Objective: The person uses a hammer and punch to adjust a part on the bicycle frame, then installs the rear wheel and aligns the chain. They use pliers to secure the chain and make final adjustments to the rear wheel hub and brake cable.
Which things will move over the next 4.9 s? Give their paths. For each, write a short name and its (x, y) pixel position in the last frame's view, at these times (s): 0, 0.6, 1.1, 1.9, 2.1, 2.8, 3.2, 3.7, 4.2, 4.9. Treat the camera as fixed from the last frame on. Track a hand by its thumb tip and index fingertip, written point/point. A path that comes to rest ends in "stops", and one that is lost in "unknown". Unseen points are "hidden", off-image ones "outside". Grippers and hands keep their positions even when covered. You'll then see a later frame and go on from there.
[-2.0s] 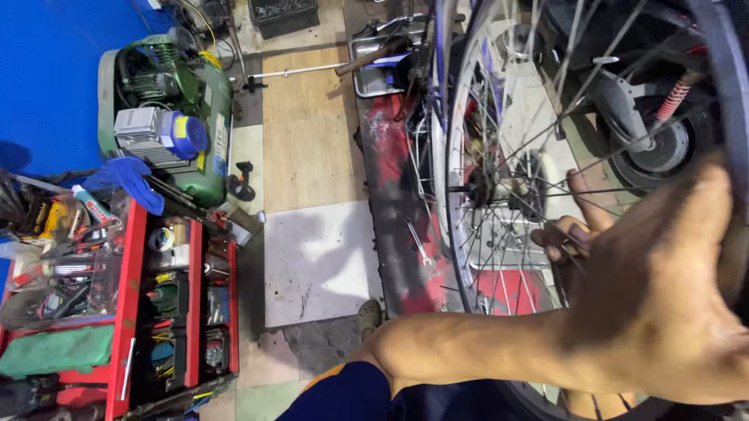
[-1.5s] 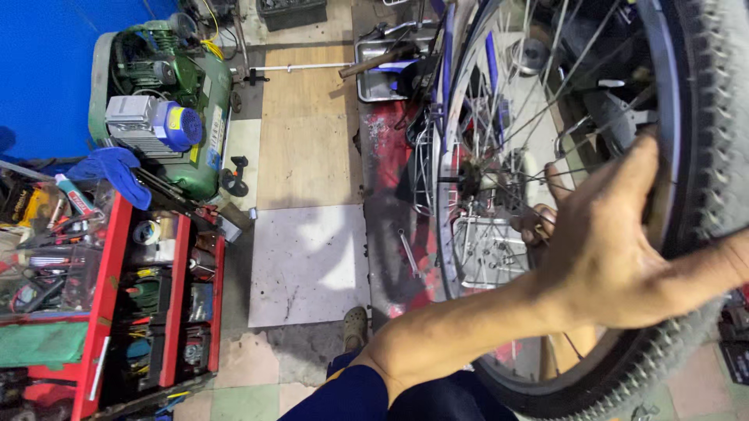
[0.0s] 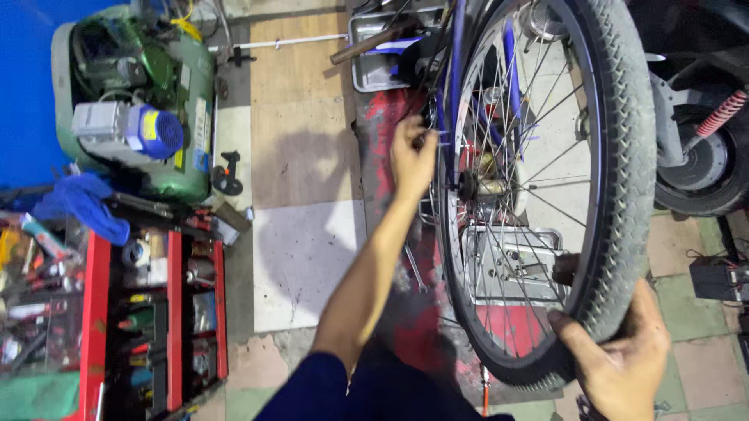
rear bicycle wheel: (527, 181) (534, 181) (501, 169) (506, 173) (506, 170) (498, 170) (498, 172) (498, 177) (502, 176) (506, 187)
rusty bicycle chain: (424, 123) (449, 44) (433, 122) (456, 104) (453, 114) (447, 113) (446, 161) (434, 171) (456, 183) (454, 199)
left hand: (434, 130)/(422, 117) (442, 60)/(436, 52) (427, 132)/(430, 109) (452, 113)/(454, 91) (448, 114)/(450, 100) (441, 109)/(444, 94) (442, 156)/(439, 137) (425, 178)/(421, 170) (460, 191)/(454, 177) (452, 212)/(447, 203)
right hand: (557, 319)/(584, 269) (558, 285)/(585, 243) (526, 266)/(538, 221) (530, 269)/(543, 226) (532, 265)/(545, 222) (529, 265)/(544, 223) (528, 263)/(541, 222) (531, 266)/(542, 222) (535, 270)/(548, 223) (542, 277)/(570, 228)

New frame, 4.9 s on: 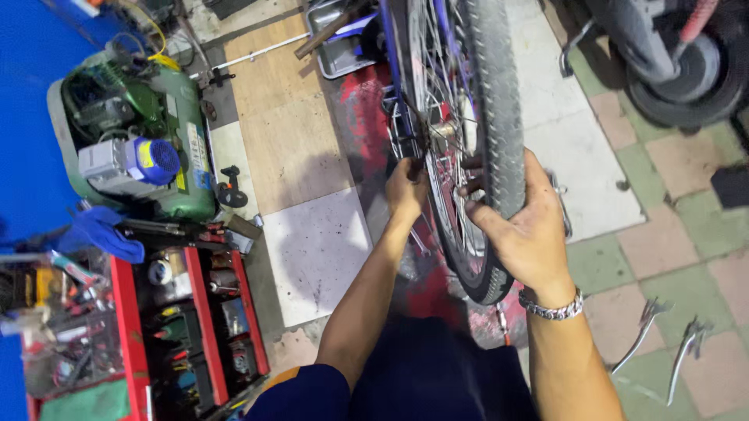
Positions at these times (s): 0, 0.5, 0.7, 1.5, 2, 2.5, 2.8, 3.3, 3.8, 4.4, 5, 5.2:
rear bicycle wheel: (462, 134) (397, 173) (397, 173) (397, 173) (397, 173) (487, 142) (479, 142) (481, 145) (474, 144) (468, 141) (455, 141) (449, 139)
left hand: (421, 171)/(415, 164) (460, 315)/(462, 307) (487, 312)/(482, 306) (512, 209)/(510, 207) (509, 311)/(500, 305) (408, 210)/(404, 204) (406, 173)/(401, 163) (406, 172)/(402, 161) (413, 165)/(403, 162) (419, 159)/(409, 153) (411, 154)/(398, 143) (401, 150)/(391, 141)
right hand: (470, 205)/(485, 154) (510, 320)/(541, 277) (541, 311)/(545, 302) (566, 314)/(564, 306) (588, 296)/(586, 265) (505, 266)/(520, 230) (502, 262)/(516, 236) (503, 269)/(513, 246) (494, 266)/(502, 256) (487, 250)/(495, 236) (457, 234)/(470, 208) (468, 224)/(483, 186)

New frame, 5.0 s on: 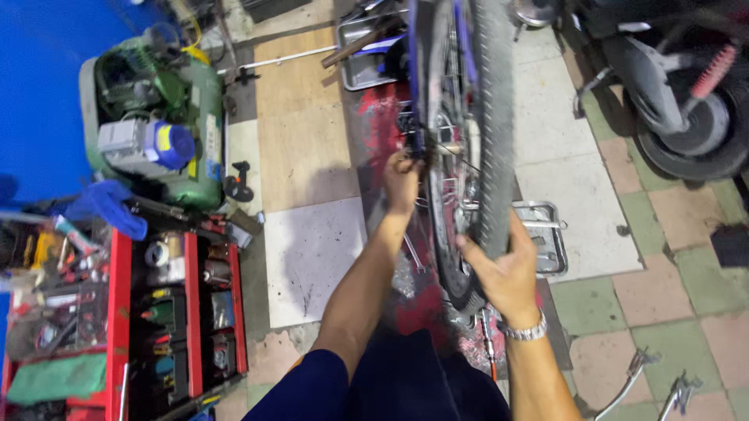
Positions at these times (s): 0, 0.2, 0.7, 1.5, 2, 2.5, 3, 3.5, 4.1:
rear bicycle wheel: (468, 146) (464, 143) (417, 127) stops
rusty bicycle chain: (426, 152) (426, 152) (426, 152) (426, 152) (407, 195) (376, 220) (384, 185) (387, 135) (360, 80)
left hand: (420, 160)/(410, 147) (411, 155)/(403, 145) (401, 148)/(401, 151) (409, 159)/(410, 167) (397, 210)/(401, 216) (372, 224)/(377, 229) (365, 192)/(369, 193) (375, 140)/(375, 127) (373, 23)/(377, 16)
right hand: (457, 237)/(473, 213) (470, 228)/(490, 193) (491, 144)/(486, 152) (489, 137)/(477, 141) (494, 203)/(490, 194) (479, 314)/(482, 304) (473, 363)/(477, 356) (370, 311)/(384, 306) (277, 183)/(288, 185)

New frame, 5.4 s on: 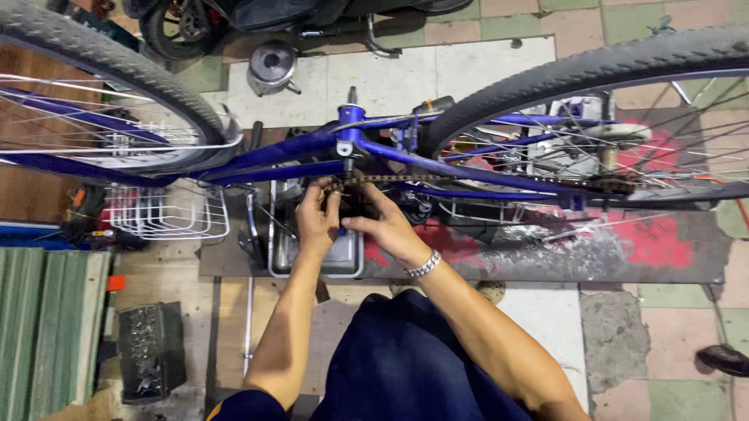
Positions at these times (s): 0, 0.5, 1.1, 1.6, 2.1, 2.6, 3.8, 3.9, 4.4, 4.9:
rusty bicycle chain: (468, 180) (430, 180) (411, 167) (426, 169) (430, 172) (435, 183) (478, 192) (483, 196) (707, 149) (479, 130)
left hand: (341, 191)/(336, 180) (337, 181)/(335, 168) (314, 158)/(311, 147) (315, 161)/(311, 150) (319, 164)/(315, 153) (322, 180)/(318, 169) (368, 207)/(364, 200) (378, 206)/(375, 199) (455, 203)/(453, 195) (467, 162)/(438, 124)
right hand: (349, 224)/(356, 174) (362, 217)/(372, 188) (369, 209)/(387, 167) (445, 219)/(463, 182) (452, 225)/(474, 181) (456, 221)/(481, 186) (635, 183)/(635, 172) (642, 179)/(642, 168) outside (493, 38)/outside

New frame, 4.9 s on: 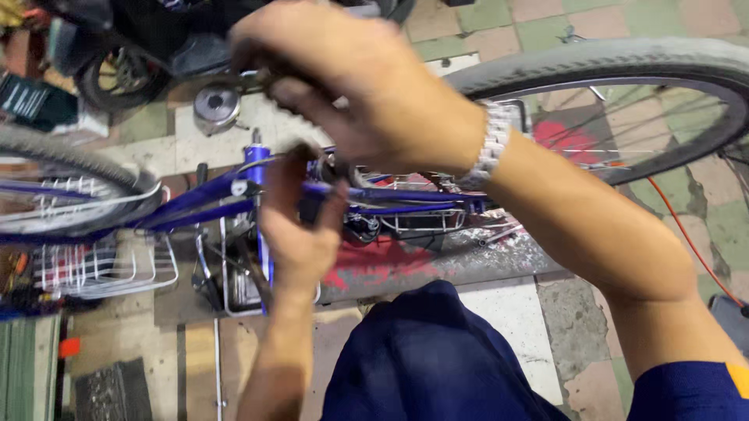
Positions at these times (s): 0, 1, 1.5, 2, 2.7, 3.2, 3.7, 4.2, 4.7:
rusty bicycle chain: (339, 164) (347, 173) (349, 175) (338, 161) (345, 173) (332, 173) (330, 174) (384, 180) (435, 192)
left hand: (347, 190)/(315, 158) (260, 128)/(260, 112) (254, 132)/(255, 115) (205, 136)/(205, 119) (232, 137)/(233, 120) (223, 141)/(222, 125) (217, 146)/(220, 130) (286, 166)/(289, 150) (334, 170)/(337, 157)
right hand: (295, 93)/(266, 64) (465, 225)/(461, 221) (506, 202)/(514, 188) (522, 198)/(527, 191) (441, 200)/(453, 175) (419, 196)/(419, 177) (425, 194)/(422, 179) (509, 193)/(507, 184) (543, 208)/(547, 196)

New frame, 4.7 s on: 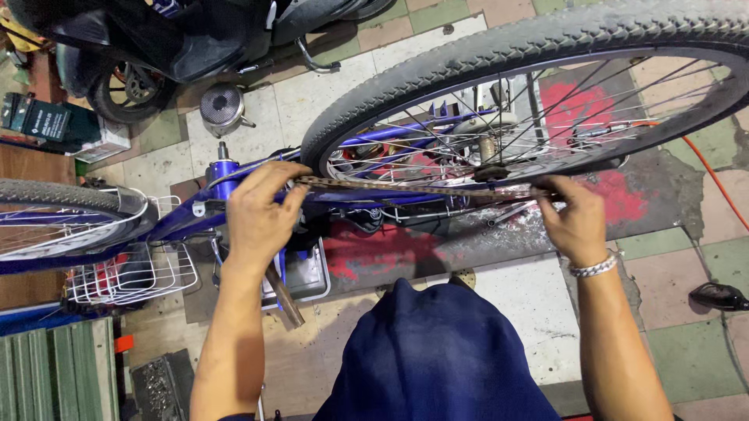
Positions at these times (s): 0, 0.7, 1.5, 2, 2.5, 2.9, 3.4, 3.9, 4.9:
rusty bicycle chain: (415, 191) (401, 202) (364, 181) (379, 179) (368, 182) (332, 181) (297, 183) (288, 176) (343, 175)
left hand: (302, 183)/(303, 170) (275, 192)/(274, 180) (234, 181)/(224, 169) (254, 180)/(248, 166) (241, 181)/(234, 166) (194, 185)/(178, 171) (196, 183)/(181, 171) (185, 165)/(166, 150) (348, 205)/(350, 198)
right hand: (539, 192)/(542, 179) (530, 202)/(534, 195) (519, 169)/(535, 165) (539, 167)/(539, 166) (528, 171)/(532, 170) (505, 182)/(508, 177) (374, 194)/(376, 172) (376, 194)/(379, 174) (329, 179)/(335, 167)

